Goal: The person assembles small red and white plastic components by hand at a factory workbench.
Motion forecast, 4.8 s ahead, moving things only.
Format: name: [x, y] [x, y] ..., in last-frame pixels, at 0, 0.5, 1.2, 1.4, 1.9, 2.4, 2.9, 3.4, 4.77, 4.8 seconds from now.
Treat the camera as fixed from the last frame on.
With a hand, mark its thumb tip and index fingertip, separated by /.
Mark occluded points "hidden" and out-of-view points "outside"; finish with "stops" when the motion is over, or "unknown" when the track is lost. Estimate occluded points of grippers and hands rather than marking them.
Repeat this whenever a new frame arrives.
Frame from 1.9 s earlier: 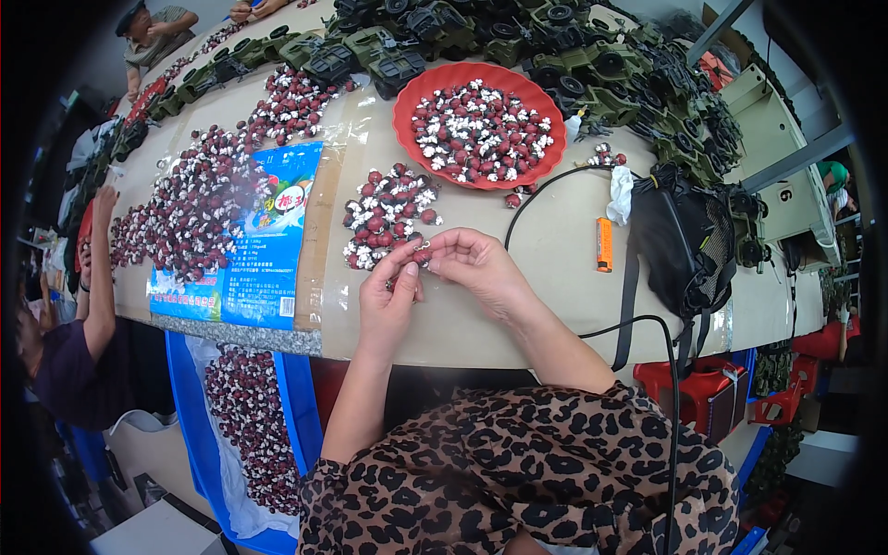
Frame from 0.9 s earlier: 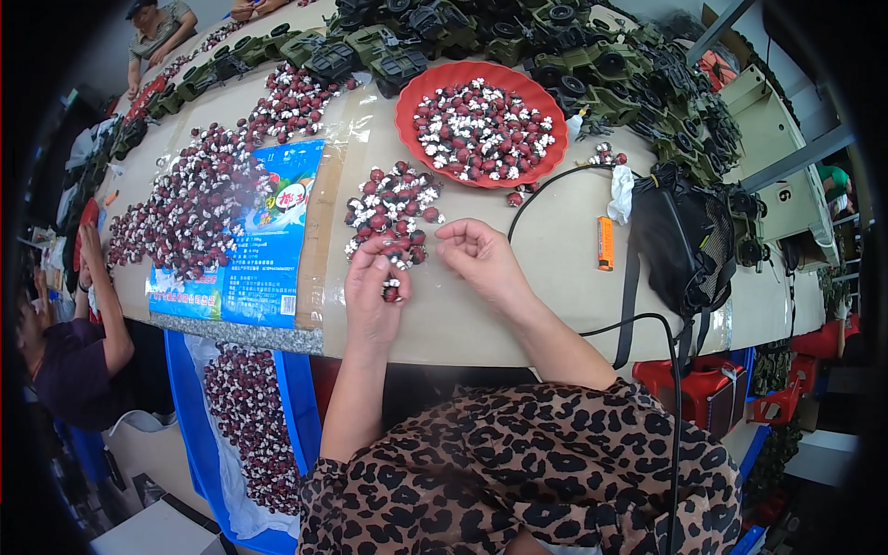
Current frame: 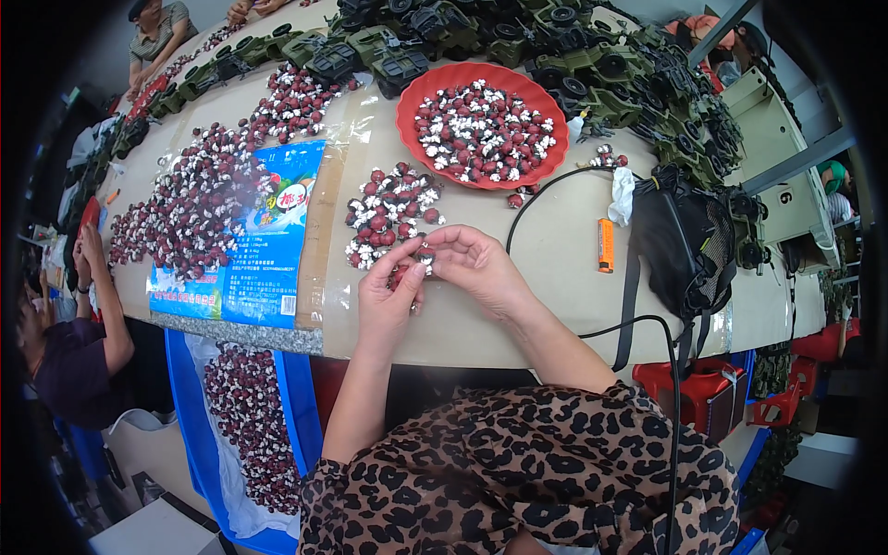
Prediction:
right hand: [437, 265]/[430, 242] [437, 265]/[431, 246] [437, 269]/[431, 249] [435, 266]/[432, 246] [443, 253]/[428, 246] [443, 255]/[426, 247] [442, 254]/[428, 249] [443, 258]/[429, 248] [424, 266]/[413, 249] [424, 266]/[412, 249]

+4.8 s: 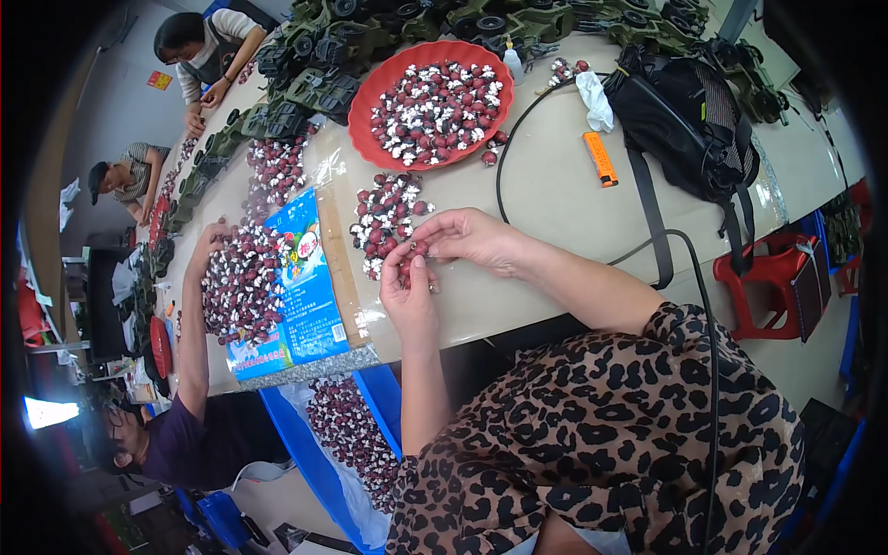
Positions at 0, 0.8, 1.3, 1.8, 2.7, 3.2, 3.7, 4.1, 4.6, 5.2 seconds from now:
red and white figurine: [419, 248] [420, 245] [424, 245] [427, 247] [426, 246] [429, 244] [490, 165] stops
red and white figurine: [422, 208] [422, 208] [422, 208] [422, 208] [422, 208] [422, 208] [422, 208] [423, 206] [418, 243] [423, 245]
left hand: [419, 260]/[411, 246] [416, 255]/[414, 245] [420, 255]/[420, 243] [424, 251]/[424, 243] [426, 251]/[425, 244] [428, 251]/[427, 242] [428, 250]/[425, 237] [426, 252]/[428, 253] [423, 252]/[416, 235] [422, 254]/[420, 235]
right hand: [431, 251]/[418, 240] [430, 248]/[420, 242] [432, 249]/[426, 239] [437, 248]/[429, 235] [439, 244]/[432, 234] [438, 241]/[433, 232] [498, 180]/[494, 166] [443, 211]/[429, 198] [431, 243]/[424, 233] [433, 243]/[427, 234]

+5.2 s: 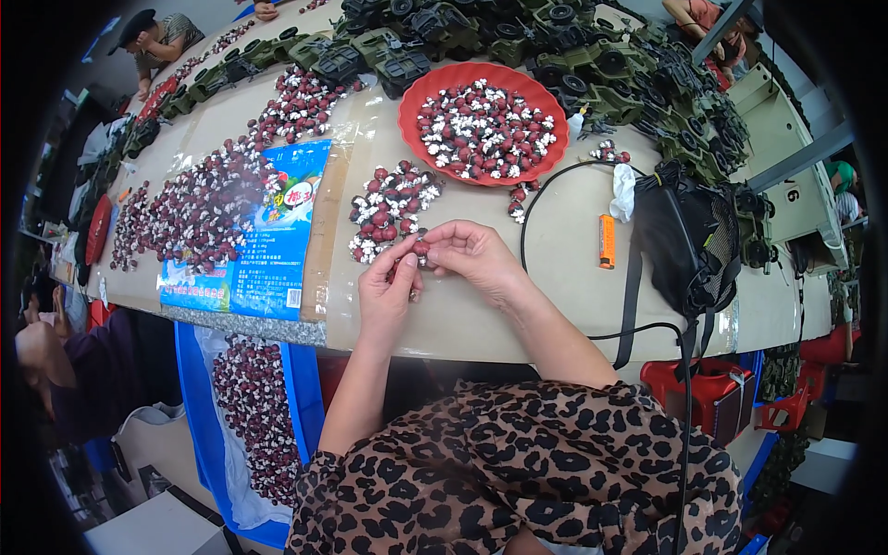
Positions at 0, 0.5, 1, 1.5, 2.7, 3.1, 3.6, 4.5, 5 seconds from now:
handful of red and white figurines: [393, 275] [390, 276] [390, 275] [393, 274] [403, 279] [230, 352] hidden hidden hidden
red and white figurine: [422, 251] [420, 253] [420, 254] [426, 252] [420, 258] [223, 346] hidden hidden hidden
red and white figurine: hidden hidden hidden hidden hidden [418, 236] [434, 219] [423, 248] [413, 257]
left hand: [415, 259]/[420, 240] [412, 257]/[420, 244] [411, 258]/[419, 244] [419, 262]/[420, 248] [426, 268]/[419, 246] [223, 356]/[220, 342] [236, 357]/[223, 351] [413, 257]/[417, 242] [401, 253]/[413, 242]
right hand: [432, 254]/[428, 242] [431, 253]/[427, 245] [435, 250]/[427, 245] [440, 243]/[430, 241] [435, 250]/[428, 244] [429, 247]/[430, 227] [434, 234]/[433, 214] [437, 241]/[427, 248] [428, 261]/[420, 253]

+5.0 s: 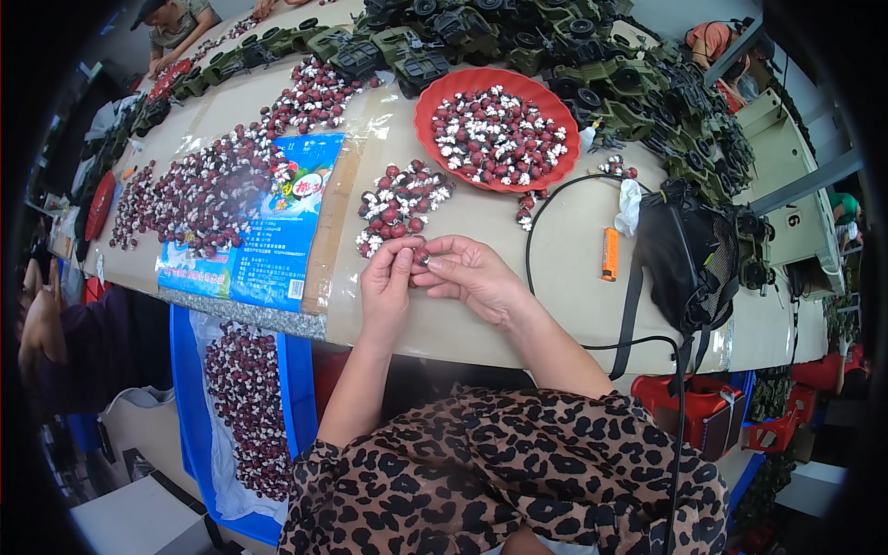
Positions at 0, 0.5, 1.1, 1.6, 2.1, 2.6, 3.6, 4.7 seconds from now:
red and white figurine: [420, 257] [421, 258] [423, 259] [423, 261] [424, 255] [424, 256] hidden [399, 270]
left hand: [409, 251]/[421, 242] [412, 257]/[424, 245] [415, 259]/[427, 245] [422, 270]/[427, 246] [424, 265]/[416, 237] [419, 263]/[416, 238] [398, 250]/[403, 238] [427, 265]/[421, 245]

